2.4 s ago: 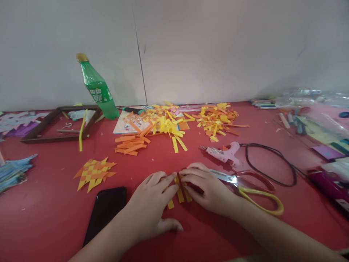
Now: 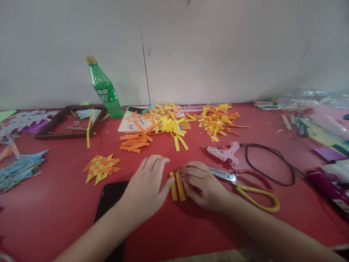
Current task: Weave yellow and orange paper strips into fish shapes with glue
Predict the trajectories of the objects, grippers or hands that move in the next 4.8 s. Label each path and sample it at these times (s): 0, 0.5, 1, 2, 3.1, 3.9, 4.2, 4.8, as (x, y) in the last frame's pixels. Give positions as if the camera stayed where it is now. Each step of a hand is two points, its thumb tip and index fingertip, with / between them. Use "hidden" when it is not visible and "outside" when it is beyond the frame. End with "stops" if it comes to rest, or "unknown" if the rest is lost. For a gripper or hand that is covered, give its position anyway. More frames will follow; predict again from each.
pink hot glue gun: (224, 154) (224, 154) (224, 154) (224, 154) (224, 154) (225, 141) (222, 172) (203, 184)
orange paper strip: hidden hidden hidden (180, 175) (168, 176) (159, 164) (160, 164) (163, 158)
left hand: (169, 174)/(168, 162) (154, 131)/(151, 126) (155, 129)/(153, 123) (170, 185)/(170, 169) (156, 170)/(163, 168) (160, 167)/(160, 158) (163, 169)/(163, 157) (164, 172)/(167, 156)
right hand: (188, 182)/(179, 182) (191, 179)/(183, 178) (193, 178)/(185, 177) (182, 184)/(180, 183) (223, 147)/(216, 141) (243, 144)/(230, 135) (214, 171)/(209, 163) (198, 183)/(195, 175)

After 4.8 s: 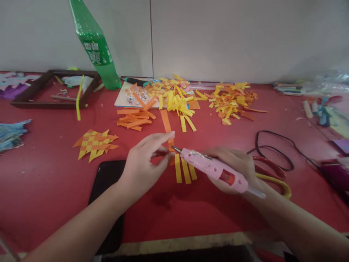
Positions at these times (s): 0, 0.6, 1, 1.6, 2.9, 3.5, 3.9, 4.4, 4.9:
pink hot glue gun: (213, 168) (211, 168) (212, 167) (213, 166) (219, 147) (232, 142) stops
orange paper strip: (169, 137) (171, 136) (171, 137) (171, 137) (166, 138) (172, 143) (173, 145) (179, 152) (183, 161)
yellow paper strip: (193, 171) (193, 171) (193, 171) (193, 171) (193, 171) (192, 167) (197, 169) (196, 162) (191, 167)
left hand: (169, 153)/(174, 135) (168, 152)/(176, 138) (169, 153)/(177, 138) (168, 155)/(177, 139) (168, 151)/(169, 131) (171, 157)/(175, 136) (172, 159)/(176, 138) (178, 164)/(182, 145) (183, 173)/(187, 154)
right hand: (206, 167)/(205, 159) (206, 165)/(208, 162) (207, 165)/(209, 163) (209, 164)/(213, 166) (237, 147)/(221, 139) (191, 155)/(187, 150) (198, 156)/(196, 158) (195, 161)/(192, 152) (193, 166)/(192, 147)

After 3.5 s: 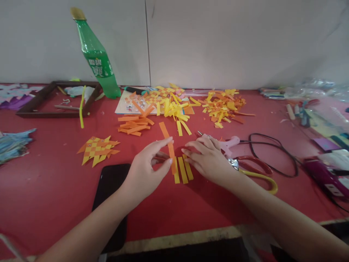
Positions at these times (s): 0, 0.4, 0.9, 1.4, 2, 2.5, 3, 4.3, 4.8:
orange paper strip: (170, 146) (171, 148) (176, 155) (180, 163) (182, 164) stops
left hand: (169, 160)/(172, 140) (170, 161)/(173, 142) (176, 165)/(179, 148) (180, 173)/(184, 156) (181, 177)/(185, 154) (187, 179)/(181, 147) (183, 169)/(179, 152) (182, 171)/(168, 166) (184, 169)/(169, 163)
right hand: (188, 157)/(184, 153) (193, 157)/(192, 160) (190, 162)/(187, 154) (189, 166)/(187, 149) (188, 169)/(189, 146) (189, 168)/(194, 143) (188, 170)/(191, 154) (188, 170)/(191, 157) (189, 169)/(191, 158)

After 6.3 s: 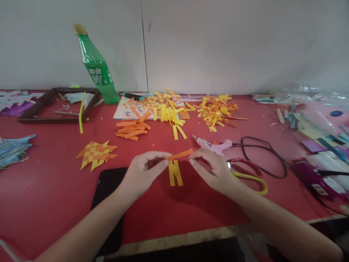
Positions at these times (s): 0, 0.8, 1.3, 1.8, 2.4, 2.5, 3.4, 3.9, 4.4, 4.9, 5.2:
pink hot glue gun: (214, 146) (214, 146) (214, 146) (214, 146) (229, 150) (225, 152) (196, 170) stops
orange paper strip: (171, 158) (165, 154) (164, 151) (166, 156) (161, 151) (161, 151) (166, 153) stops
yellow paper strip: (174, 168) (172, 166) (171, 164) (174, 167) (171, 160) (172, 163) (172, 169) stops
left hand: (170, 162)/(170, 158) (166, 156)/(160, 156) (166, 153)/(159, 153) (169, 157)/(162, 157) (164, 154)/(156, 153) (165, 154)/(157, 152) (164, 157)/(160, 158) stops
right hand: (193, 159)/(191, 163) (221, 144)/(211, 137) unknown

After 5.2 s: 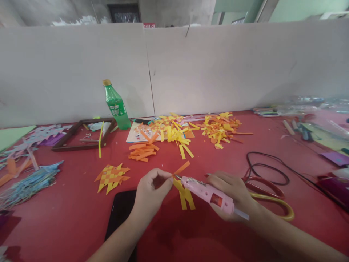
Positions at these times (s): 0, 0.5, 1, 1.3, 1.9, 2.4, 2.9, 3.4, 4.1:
pink hot glue gun: (207, 192) (208, 192) (207, 192) (209, 175) (224, 166) stops
orange paper strip: (175, 174) (175, 174) (175, 173) (171, 172) (166, 167) (169, 169) (169, 169) (178, 176) (180, 180)
yellow paper strip: (182, 190) (183, 190) (183, 189) (181, 185) (176, 181) (179, 183) (179, 182) (186, 191) (188, 198)
yellow paper strip: (190, 199) (190, 199) (190, 199) (190, 199) (190, 199) (192, 195) (187, 195) (200, 174) (200, 174)
left hand: (172, 178)/(168, 180) (172, 178)/(169, 180) (172, 178)/(168, 180) (171, 175)/(165, 177) (168, 170)/(162, 172) (170, 171)/(163, 174) (170, 171)/(164, 173) (176, 179)/(171, 179) (178, 184)/(175, 184)
right hand: (211, 193)/(210, 191) (211, 192)/(211, 192) (211, 191)/(214, 194) (215, 178)/(218, 181) (205, 170)/(199, 166) (195, 190)/(196, 185) (195, 195)/(195, 199) (201, 174)/(203, 168) (202, 175)/(206, 171)

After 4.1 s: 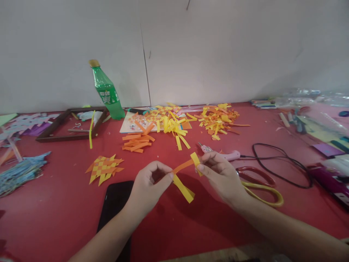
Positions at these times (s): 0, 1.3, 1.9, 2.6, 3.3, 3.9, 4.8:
orange paper strip: (175, 171) (184, 176) (185, 176) (186, 179) (188, 181) (187, 180) (188, 183)
yellow paper strip: (183, 188) (188, 193) (189, 194) (188, 194) (190, 197) (191, 198) (192, 202)
yellow paper strip: (197, 164) (187, 182) (187, 185) (188, 189) (190, 192) (191, 194) (194, 201)
left hand: (174, 174)/(170, 175) (179, 179)/(176, 179) (179, 180)/(177, 178) (182, 183)/(181, 180) (184, 186)/(183, 181) (183, 184)/(182, 180) (184, 184)/(182, 177)
right hand: (198, 165)/(202, 162) (187, 179)/(185, 181) (186, 181)/(186, 183) (189, 182)/(189, 178) (188, 182)/(189, 184) (188, 182)/(190, 186) (185, 188)/(190, 192)

